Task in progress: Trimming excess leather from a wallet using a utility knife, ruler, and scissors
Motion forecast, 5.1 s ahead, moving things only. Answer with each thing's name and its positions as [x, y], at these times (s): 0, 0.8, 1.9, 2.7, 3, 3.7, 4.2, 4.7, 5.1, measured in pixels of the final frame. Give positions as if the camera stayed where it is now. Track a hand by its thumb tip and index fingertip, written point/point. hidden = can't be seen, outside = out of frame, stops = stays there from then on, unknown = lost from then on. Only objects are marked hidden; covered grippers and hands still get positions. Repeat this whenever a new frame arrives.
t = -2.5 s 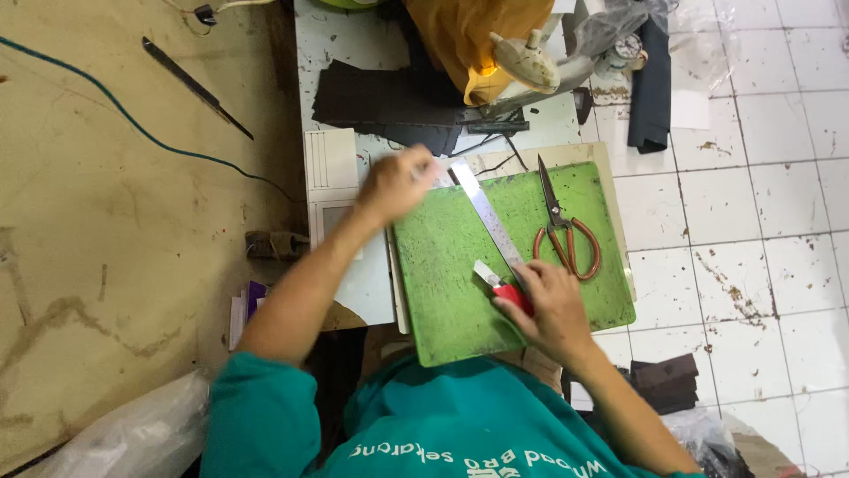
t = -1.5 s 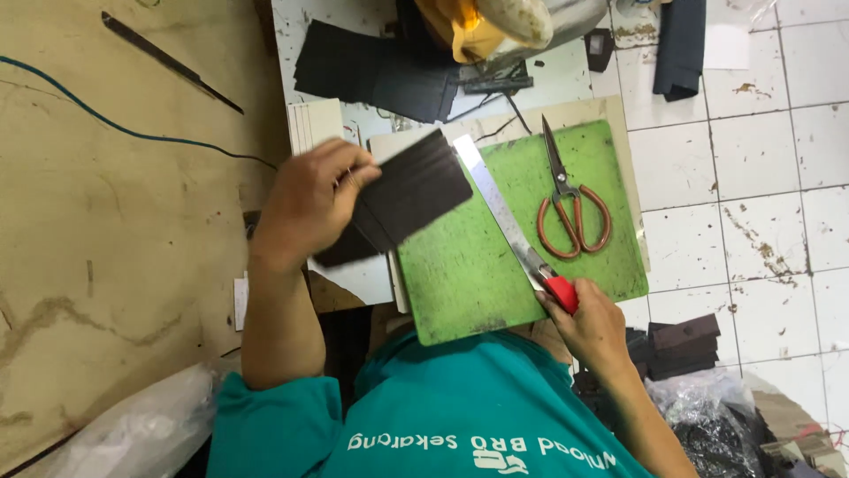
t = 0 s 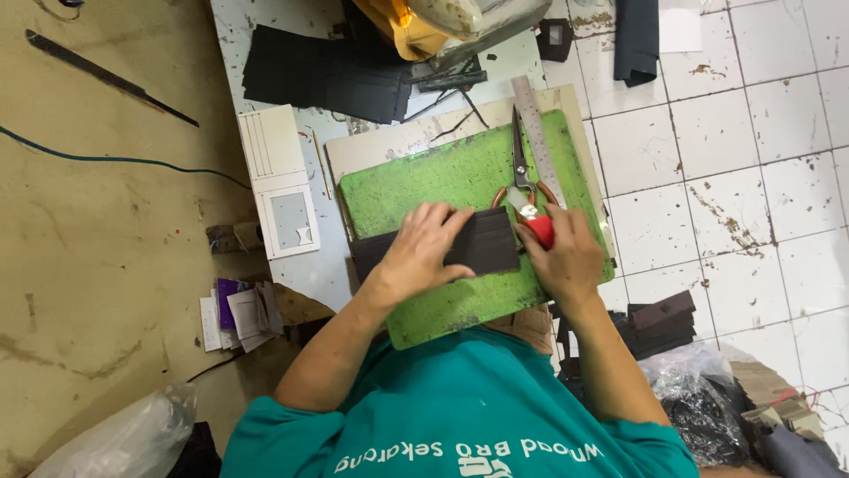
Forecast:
dark brown leather wallet: [438, 248] [418, 262] [418, 262] [447, 254] [447, 257] [429, 274] stops
steel ruler: [537, 143] [535, 115] [565, 215] stops
red utility knife: [537, 226] [521, 152] [535, 166] stops
copper-handled scissors: [521, 179] [515, 130] [522, 139] stops
white card wallet template: [279, 182] [279, 182] [279, 182] [269, 177] [300, 194] [479, 261] [472, 238] [467, 232] [466, 229]
thin brass marking stick: [320, 165] [320, 165] hidden [524, 219] [526, 221] [538, 246] [547, 264] [538, 266] [539, 266]
left hand: [467, 278]/[472, 211] [432, 196]/[437, 191] [426, 269]/[416, 255] [253, 191]/[237, 192] [253, 211]/[252, 213] [452, 262]/[452, 251] [420, 294]/[410, 248] [416, 288]/[407, 248] [419, 284]/[409, 245]
right hand: [518, 231]/[547, 209] [511, 165]/[528, 140] [431, 252]/[407, 227] [487, 253]/[525, 214] [503, 243]/[522, 237] [535, 281]/[541, 253] [532, 261]/[550, 225] [522, 259]/[538, 223] [523, 259]/[533, 229]

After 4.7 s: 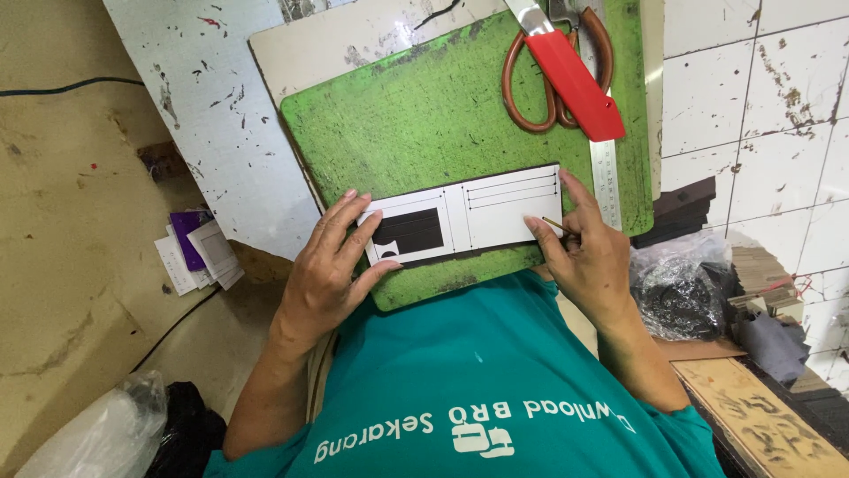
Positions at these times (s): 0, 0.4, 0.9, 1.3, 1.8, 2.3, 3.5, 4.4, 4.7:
left hand: [397, 261]/[382, 215] [400, 257]/[384, 212] [402, 257]/[387, 211] [403, 256]/[388, 212] [401, 255]/[385, 211] [397, 260]/[385, 227] [400, 261]/[385, 234] [404, 262]/[390, 234] [411, 260]/[404, 231]
right hand: [535, 221]/[564, 173] [536, 220]/[554, 181] [535, 218]/[550, 184] [537, 217]/[550, 182] [528, 217]/[546, 180] [534, 220]/[549, 184] stops

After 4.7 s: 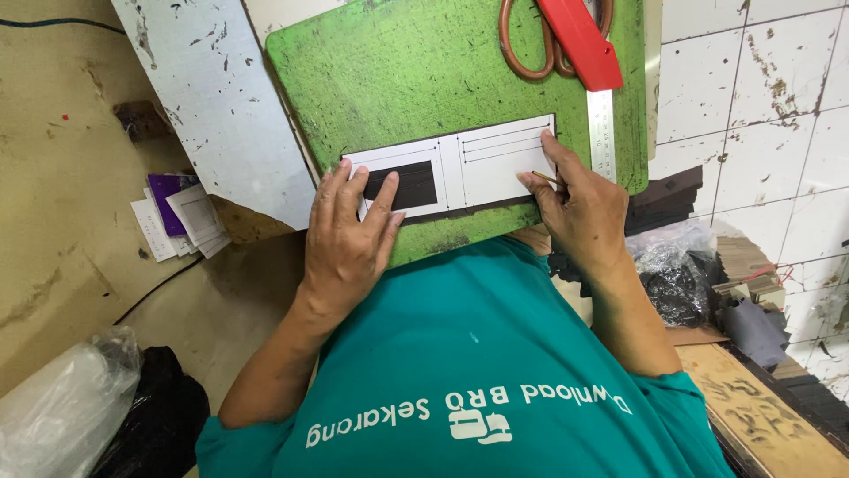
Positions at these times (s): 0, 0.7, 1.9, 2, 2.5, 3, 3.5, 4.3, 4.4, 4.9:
white card wallet template: [451, 170] [453, 165] [450, 172] [450, 172] [435, 183] [446, 179] [446, 176] [495, 165] [495, 161] [443, 178]
thin brass marking stick: [547, 178] [550, 180] [564, 144] [566, 141] hidden hidden hidden [315, 178] [338, 174] [458, 156]
left hand: [402, 213]/[395, 180] [450, 204]/[457, 165] [478, 253]/[454, 170] [481, 254]/[454, 169] [465, 265]/[428, 199] [466, 265]/[431, 209] [463, 265]/[427, 211] [473, 258]/[453, 185] [472, 256]/[451, 183] [478, 265]/[454, 176]
right hand: [526, 173]/[544, 137] [526, 177]/[543, 138] [534, 173]/[552, 136] [576, 135]/[571, 156] [342, 231]/[336, 228] [330, 238]/[329, 232] [321, 233]/[325, 233] [319, 174]/[313, 173] [320, 177]/[316, 175] [483, 135]/[474, 122]

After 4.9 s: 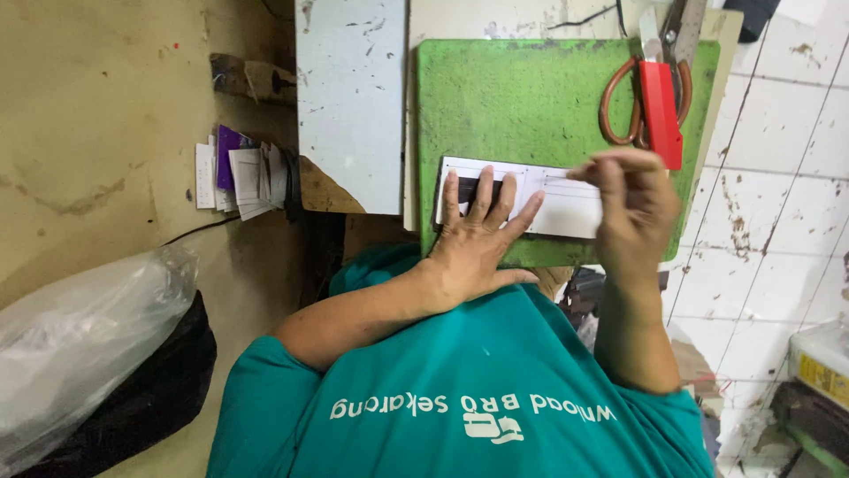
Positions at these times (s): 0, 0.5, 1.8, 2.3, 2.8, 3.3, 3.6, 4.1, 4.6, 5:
white card wallet template: [525, 198] [533, 196] [544, 199] [544, 200] [545, 199] [546, 199] [545, 199] [547, 198] [546, 198] [553, 195]
thin brass marking stick: [573, 175] [630, 208] hidden hidden hidden hidden hidden hidden [556, 240] [605, 248]
left hand: [530, 284]/[541, 197] [482, 242]/[537, 208] [531, 217]/[513, 196] [524, 214]/[513, 199] [536, 220]/[513, 199] [528, 220]/[513, 206] [516, 218]/[516, 208] [512, 214]/[528, 211] [503, 214]/[550, 218] [512, 213]/[572, 220]
right hand: [605, 162]/[597, 151] [651, 198]/[632, 194] [450, 279]/[433, 258] [451, 281]/[436, 262] [466, 271]/[463, 258] [494, 255]/[489, 249] [513, 254]/[506, 247] [516, 251]/[511, 242] [579, 254]/[571, 249] [618, 255]/[613, 246]

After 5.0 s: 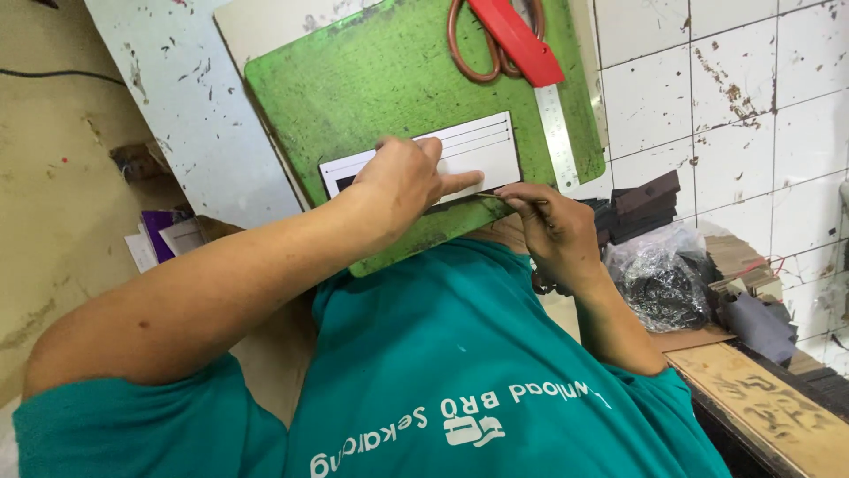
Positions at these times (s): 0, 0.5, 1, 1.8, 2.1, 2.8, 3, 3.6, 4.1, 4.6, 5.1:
white card wallet template: [444, 159] [458, 152] [469, 148] [451, 159] [448, 157] [448, 154] [450, 152] [451, 158] [447, 160] [447, 161] [445, 170]
thin brass marking stick: [496, 195] [530, 191] [554, 182] [557, 136] [546, 126] hidden hidden hidden hidden hidden [507, 75]
left hand: [411, 193]/[476, 175] [415, 187]/[486, 165] [420, 182]/[498, 163] [424, 192]/[498, 168] [419, 194]/[500, 168] [420, 186]/[500, 169] [425, 186]/[502, 169] [423, 184]/[502, 168] [421, 187]/[501, 168] [424, 186]/[501, 169] [429, 205]/[452, 128]
right hand: [514, 198]/[502, 191] [531, 192]/[525, 185] [555, 181]/[549, 174] [563, 141]/[557, 129] [552, 130]/[546, 120] [545, 186]/[544, 176] [543, 196]/[545, 188] [556, 199]/[557, 189] [544, 173]/[541, 162] [531, 136]/[529, 126] [513, 122]/[500, 110]

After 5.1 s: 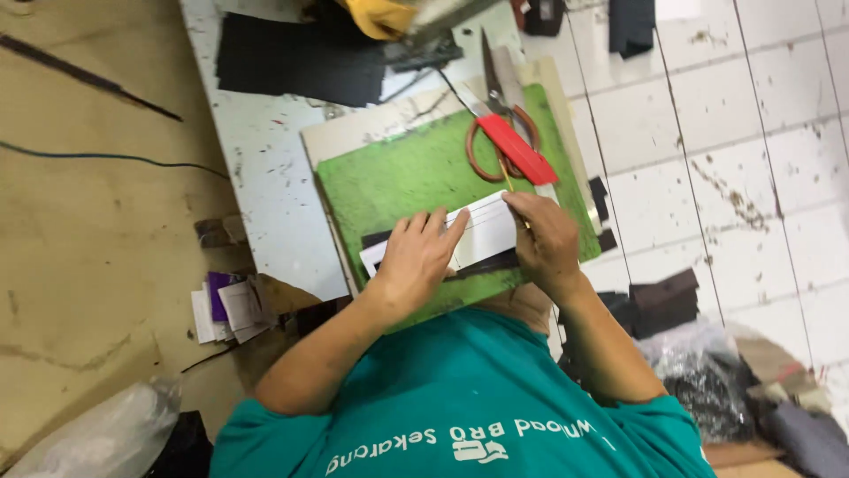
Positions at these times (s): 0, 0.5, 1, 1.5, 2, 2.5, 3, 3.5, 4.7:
dark brown leather wallet: [471, 264] [471, 264] [471, 264] [471, 264] [471, 264] [471, 264] [446, 247] [352, 237] [318, 247]
steel ruler: [545, 193] [545, 193] [545, 193] [545, 193] [545, 193] [545, 193] [546, 156] [536, 154] [392, 224]
red utility knife: [513, 146] [513, 146] [513, 146] [513, 146] [514, 150] [510, 130] [574, 200] [582, 261] [443, 321]
white card wallet template: [458, 236] [256, 209] [247, 189] [273, 176] stops
thin brass marking stick: [507, 177] [351, 161] hidden hidden hidden [307, 182] stops
left hand: [447, 275]/[467, 213] [246, 206]/[232, 192] [291, 194]/[285, 170] [311, 201]/[302, 171] [304, 197]/[294, 176] [433, 239]/[429, 214] [463, 243]/[447, 220] [341, 220]/[337, 215] [385, 232]/[376, 205]
right hand: [512, 209]/[502, 200] [342, 216]/[336, 175] [296, 221]/[292, 199] outside [534, 171]/[539, 163] [500, 144]/[520, 131] [548, 208]/[587, 205] [555, 261]/[580, 244] [448, 318]/[440, 284]

